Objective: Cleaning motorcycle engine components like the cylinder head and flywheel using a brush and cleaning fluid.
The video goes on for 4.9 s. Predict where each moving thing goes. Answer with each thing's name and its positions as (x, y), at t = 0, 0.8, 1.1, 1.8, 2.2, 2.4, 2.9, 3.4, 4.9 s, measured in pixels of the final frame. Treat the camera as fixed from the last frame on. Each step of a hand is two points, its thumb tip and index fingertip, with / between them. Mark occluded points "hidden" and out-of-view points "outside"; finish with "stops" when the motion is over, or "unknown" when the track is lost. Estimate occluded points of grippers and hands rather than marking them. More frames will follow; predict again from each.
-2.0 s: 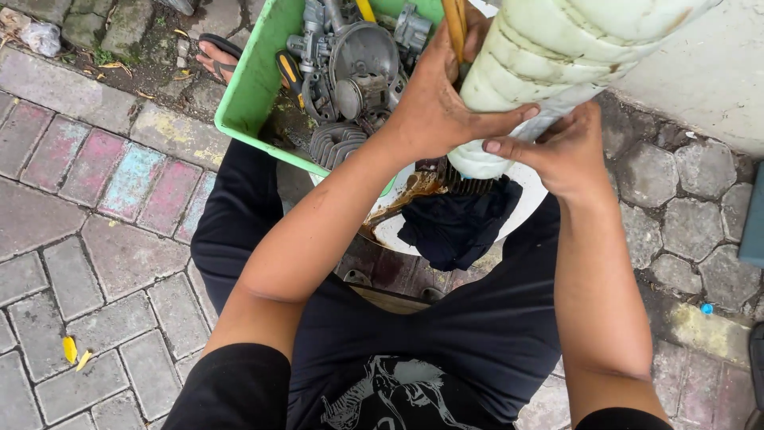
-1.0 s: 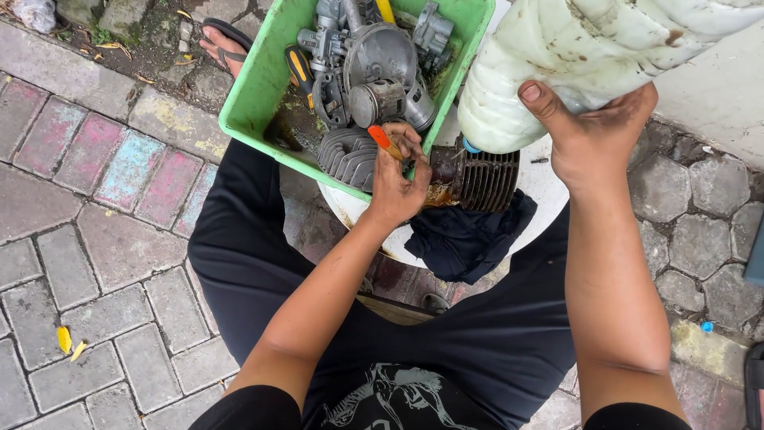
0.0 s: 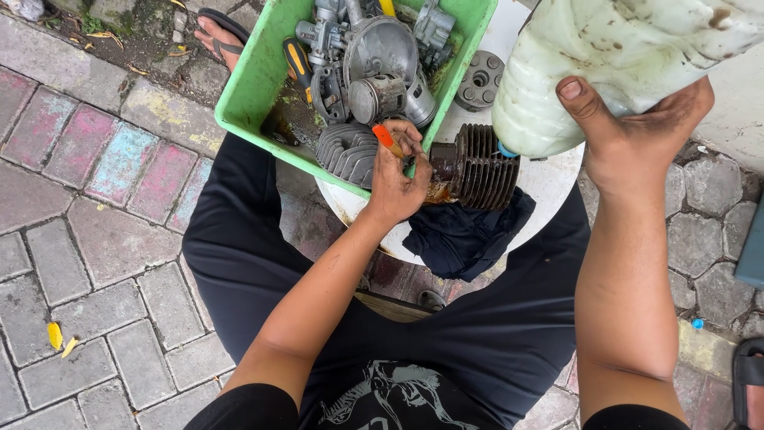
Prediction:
large plastic bottle with blue cap: (609, 60) (605, 71) (597, 72) (596, 72) (613, 75) (611, 77) (597, 80) (590, 78) (590, 76)
right hand: (573, 84)/(672, 55) (547, 119)/(645, 86) (538, 121)/(628, 97) (538, 120)/(627, 81) (577, 103)/(668, 73) (573, 107)/(662, 78) (553, 115)/(644, 94) (533, 120)/(614, 89) (532, 121)/(615, 98)

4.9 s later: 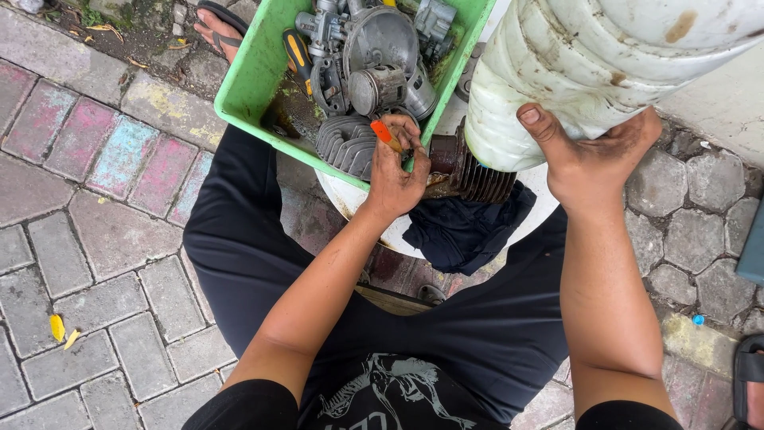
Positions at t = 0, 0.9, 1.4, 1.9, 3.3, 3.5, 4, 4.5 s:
large plastic bottle with blue cap: (591, 62) (607, 70) (594, 70) (574, 71) (617, 145) (588, 125) (602, 78) (565, 100)
right hand: (532, 109)/(616, 85) (545, 115)/(637, 79) (542, 119)/(643, 101) (522, 121)/(619, 103) (635, 138)/(608, 133) (613, 140)/(594, 136) (640, 97)/(589, 95) (643, 139)/(609, 130)

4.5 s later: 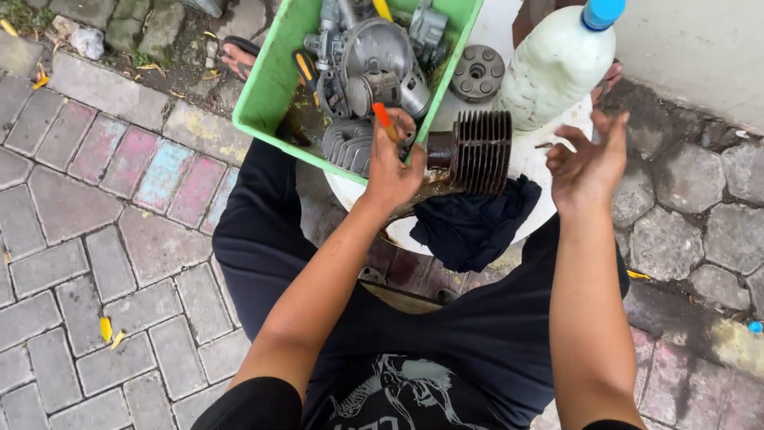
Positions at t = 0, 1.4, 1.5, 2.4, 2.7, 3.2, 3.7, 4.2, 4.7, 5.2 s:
brush with yellow and orange handle: (390, 129) (419, 209) (422, 212) (384, 129) (383, 126) (386, 125) (386, 128) stops
black rag: (473, 225) (493, 219) (494, 220) (448, 202) (428, 208) (422, 212) (445, 205) (432, 202) (323, 194) (323, 239)
left hand: (416, 138)/(410, 118) (394, 220)/(397, 204) (400, 220)/(401, 205) (392, 151)/(382, 151) (391, 154)/(382, 149) (393, 156)/(382, 150) (392, 155)/(382, 149) (389, 157)/(380, 153) (389, 166)/(378, 163) (389, 165)/(377, 160)
right hand: (625, 110)/(597, 107) (511, 217)/(514, 215) (531, 213)/(536, 208) (438, 198)/(456, 187) (394, 213)/(407, 191) (411, 221)/(420, 193) (427, 202)/(455, 187) (390, 205)/(402, 187) (359, 221)/(362, 220) (357, 235)/(349, 234)

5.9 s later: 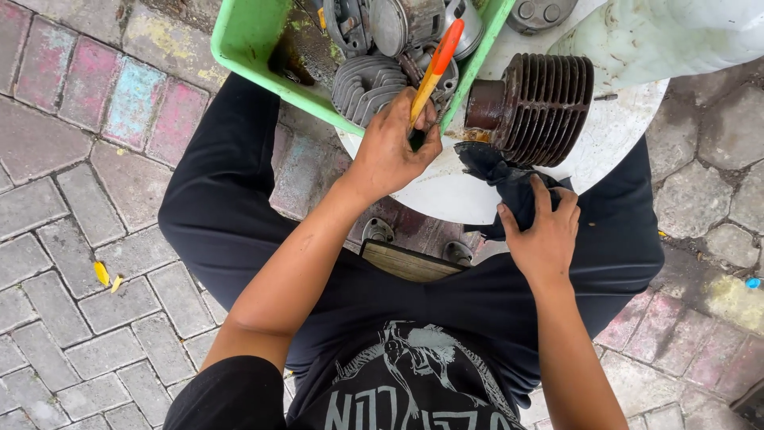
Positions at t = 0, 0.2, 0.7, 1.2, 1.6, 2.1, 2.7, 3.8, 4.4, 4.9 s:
brush with yellow and orange handle: (426, 88) (425, 87) (426, 88) (423, 93) (416, 91) (412, 95) (403, 97) (383, 113) (382, 122) (390, 124)
black rag: (511, 188) (508, 179) (486, 170) (500, 178) (491, 191) stops
dark brown finned engine cylinder: (537, 109) (537, 109) (537, 109) (537, 109) (537, 109) (528, 104) (537, 117) outside outside outside
left hand: (435, 129)/(425, 122) (436, 125)/(424, 119) (437, 119)/(425, 118) (443, 127)/(429, 124) (437, 129)/(425, 124) (426, 138)/(416, 131) (418, 135)/(403, 132) (404, 137)/(386, 139) (402, 147)/(388, 138) (407, 149)/(392, 139)
right hand: (502, 207)/(535, 178) (501, 187)/(526, 168) (488, 181)/(500, 161) (513, 195)/(539, 174) (511, 140)/(622, 84) (501, 139)/(572, 83) (509, 138)/(580, 69) outside outside outside

